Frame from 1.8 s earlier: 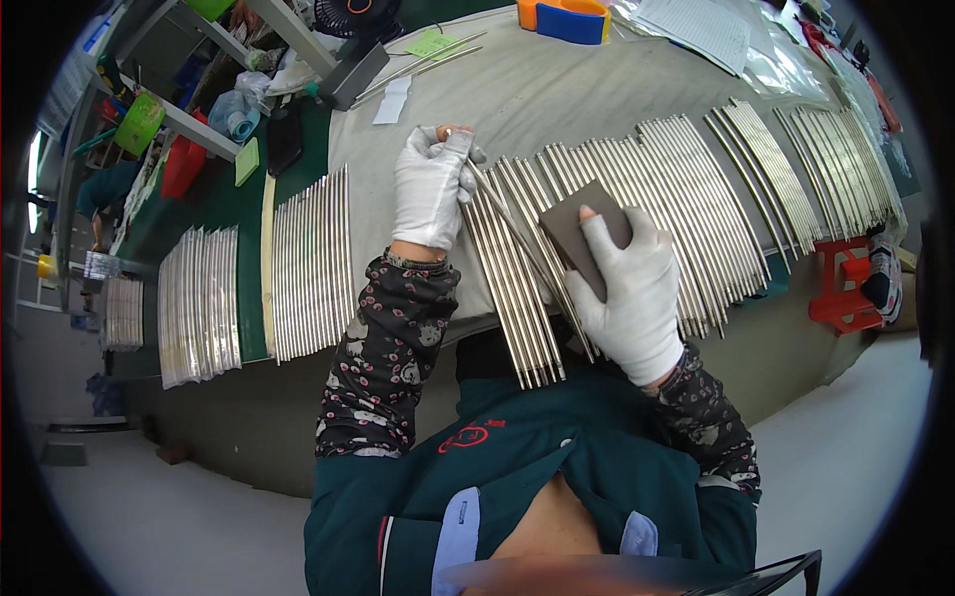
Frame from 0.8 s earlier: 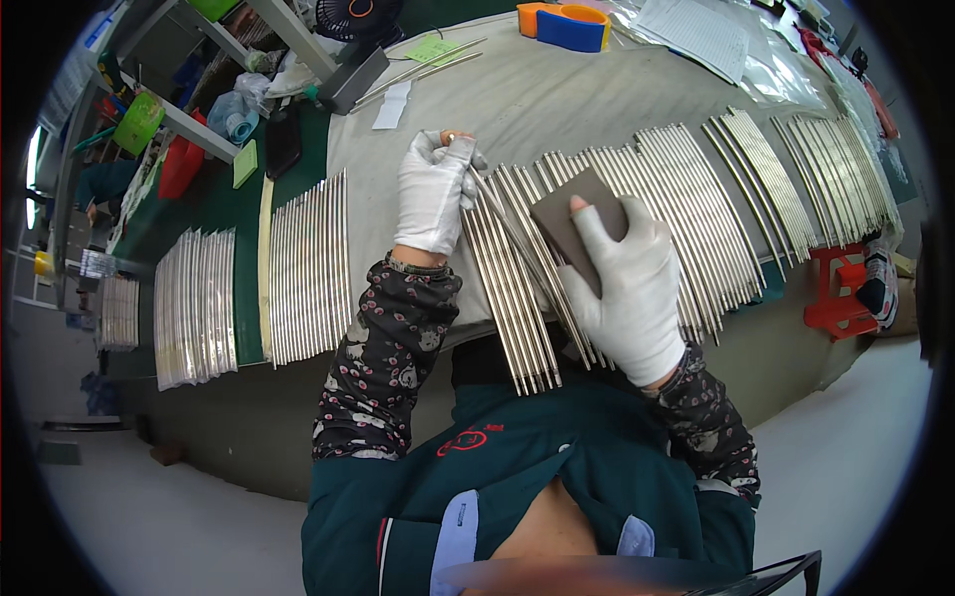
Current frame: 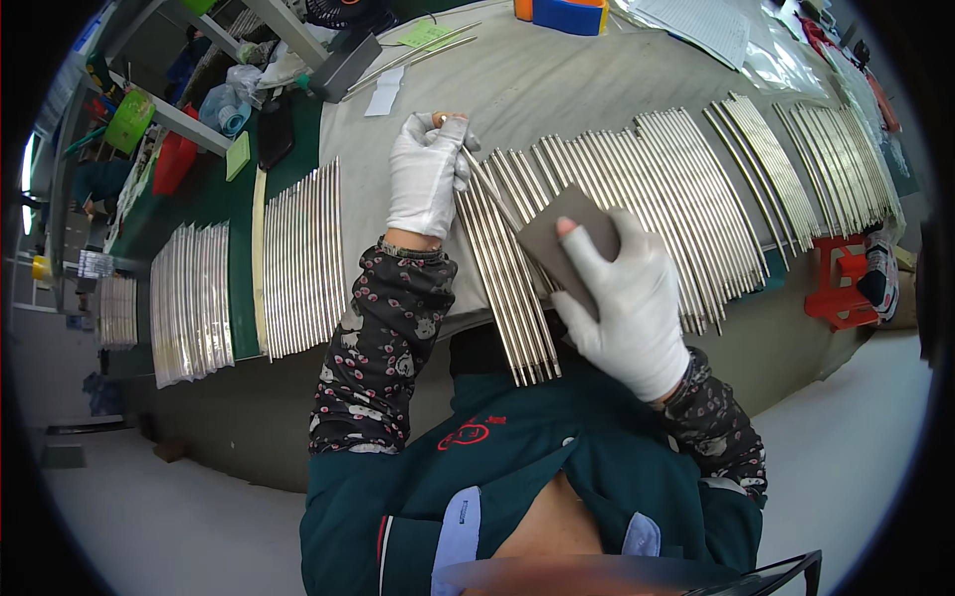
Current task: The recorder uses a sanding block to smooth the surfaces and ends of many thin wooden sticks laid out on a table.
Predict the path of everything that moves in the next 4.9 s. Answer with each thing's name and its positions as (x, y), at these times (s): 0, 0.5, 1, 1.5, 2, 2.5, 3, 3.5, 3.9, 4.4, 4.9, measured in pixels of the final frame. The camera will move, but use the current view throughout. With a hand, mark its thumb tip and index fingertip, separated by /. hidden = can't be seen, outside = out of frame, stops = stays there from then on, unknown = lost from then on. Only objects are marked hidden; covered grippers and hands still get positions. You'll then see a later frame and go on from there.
dark sanding block: (570, 244) (551, 272) (547, 268) (575, 262) (659, 259) (658, 270) (621, 300) (570, 327) (567, 325) (549, 330) (594, 275)
left hand: (461, 111)/(450, 120) (459, 107)/(448, 118) (459, 105)/(449, 116) (462, 104)/(453, 114) (501, 126)/(475, 131) (517, 179)/(504, 134) (521, 194)/(516, 144) (507, 182)/(496, 139) (484, 175)/(471, 163) (477, 170)/(458, 161) (472, 151)/(468, 150)
right hand: (567, 292)/(569, 223) (554, 321)/(550, 255) (550, 316)/(544, 249) (567, 318)/(560, 254) (647, 301)/(666, 231) (649, 317)/(664, 245) (615, 351)/(619, 281) (567, 398)/(556, 319) (570, 374)/(554, 315) (552, 367)/(537, 322) (584, 328)/(600, 251)

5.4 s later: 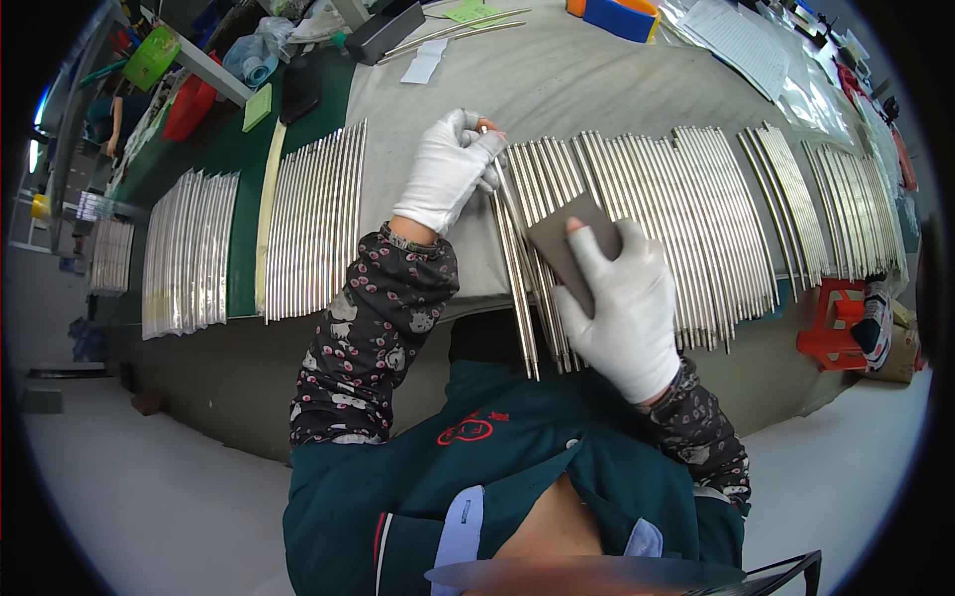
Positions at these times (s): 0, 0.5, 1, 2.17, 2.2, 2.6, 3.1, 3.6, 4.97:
dark sanding block: (577, 250) (596, 244) (627, 307) (579, 268) (569, 272) (623, 240) (607, 245) (585, 243) (631, 206)
left hand: (502, 127)/(496, 127) (500, 131)/(491, 126) (534, 154)/(514, 130) (528, 119)/(517, 120) (526, 119)/(515, 120) (524, 121)/(510, 122) (524, 119)/(510, 121) (529, 119)/(513, 117) (539, 126)/(522, 120)
right hand: (567, 289)/(578, 224) (587, 286)/(598, 222) (597, 372)/(628, 289) (575, 316)/(601, 243) (564, 319)/(583, 246) (608, 274)/(632, 209) (591, 289)/(613, 218) (580, 287)/(595, 218) (601, 250)/(623, 186)

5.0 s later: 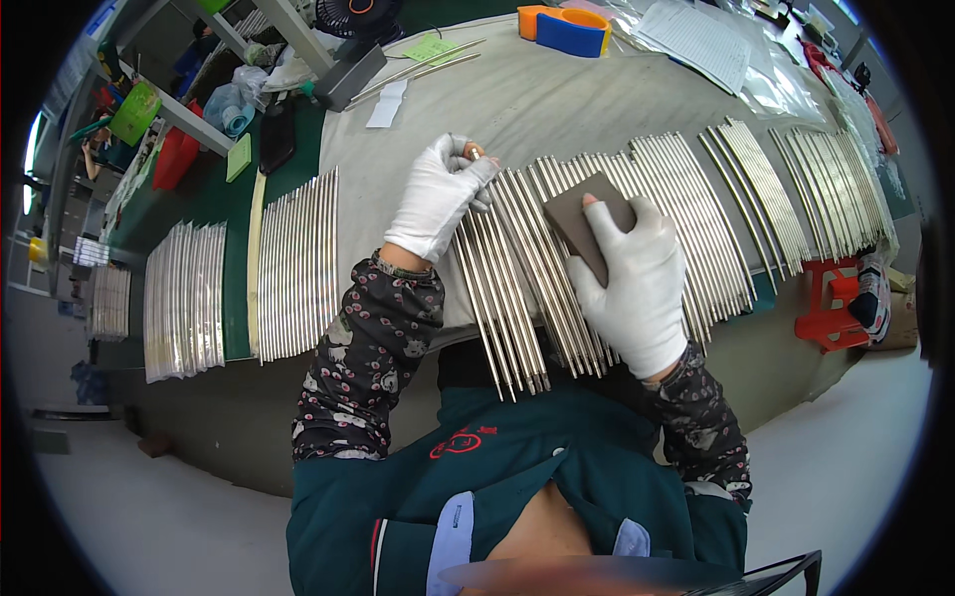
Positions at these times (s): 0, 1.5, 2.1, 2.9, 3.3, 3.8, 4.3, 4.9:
dark sanding block: (591, 225) (704, 293) (708, 283) (593, 329) (588, 329) (582, 329) (588, 295) (567, 274)
thin shiny rod: hidden hidden hidden hidden (536, 265) (534, 255) (520, 239) (509, 235)
left hand: (498, 158)/(483, 154) (552, 395)/(594, 318) (576, 414)/(596, 378) (494, 188)/(479, 157) (505, 180)/(489, 167) (508, 166)/(484, 153) (480, 137)/(484, 140) (461, 136)/(465, 139)
right hand: (566, 271)/(580, 207) (690, 334)/(720, 266) (698, 325)/(723, 258) (576, 387)/(594, 305) (573, 387)/(591, 304) (571, 381)/(585, 304) (568, 350)/(583, 274) (575, 303)/(578, 240)

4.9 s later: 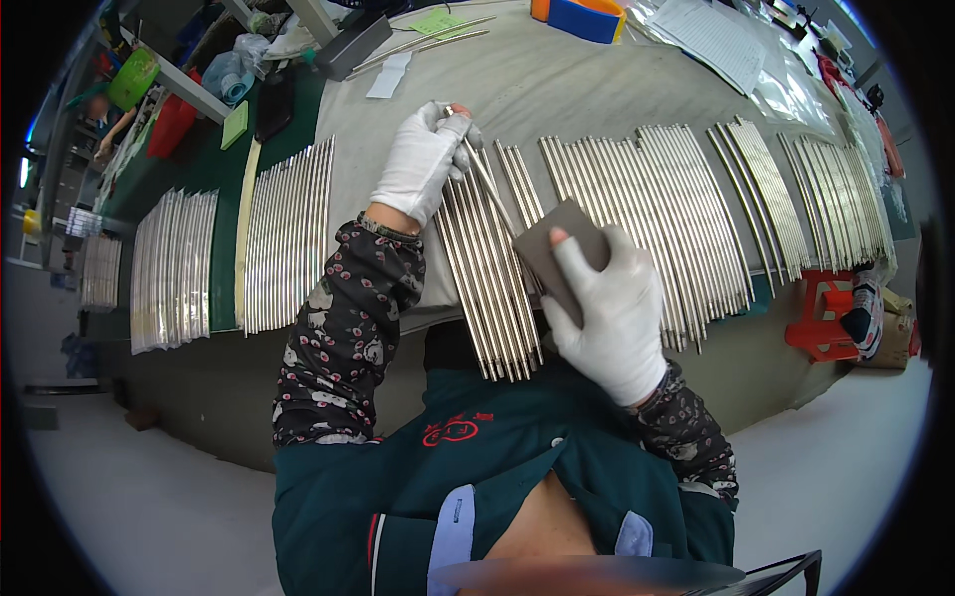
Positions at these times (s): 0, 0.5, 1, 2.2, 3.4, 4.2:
dark sanding block: (564, 258) (590, 224) (591, 225) (564, 232) (544, 280) (615, 277)
left hand: (463, 111)/(467, 115) (459, 113)/(463, 118) (453, 109)/(459, 114) (447, 106)/(449, 114) (431, 104)/(439, 113) (449, 108)/(451, 116)
right hand: (570, 288)/(578, 223) (563, 280)/(568, 213) (561, 277)/(568, 211) (548, 288)/(545, 219) (549, 329)/(540, 266) (601, 325)/(616, 249)

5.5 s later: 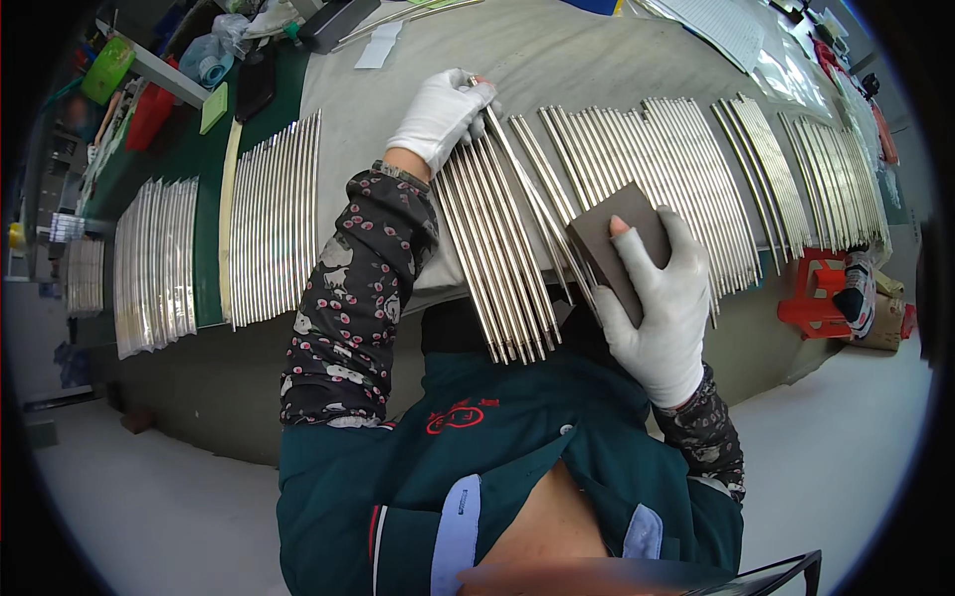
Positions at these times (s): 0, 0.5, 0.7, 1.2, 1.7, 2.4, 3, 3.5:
dark sanding block: (618, 249) (611, 289) (614, 288) (603, 294) (584, 297) (574, 273) (595, 226) (598, 223)
thin shiny rod: hidden hidden hidden (525, 229) (525, 229) (513, 208) stops
left hand: (491, 82)/(490, 89) (505, 150)/(463, 92) (501, 156)/(464, 96) (486, 163)/(468, 105) (488, 146)/(457, 101) (483, 113)/(456, 99) (467, 97)/(455, 100) (474, 102)/(460, 101)
right hand: (607, 294)/(618, 226) (597, 338)/(612, 269) (594, 340)/(614, 270) (586, 345)/(601, 277) (569, 361)/(582, 278) (557, 335)/(573, 258) (584, 262)/(592, 204) (589, 260)/(595, 199)

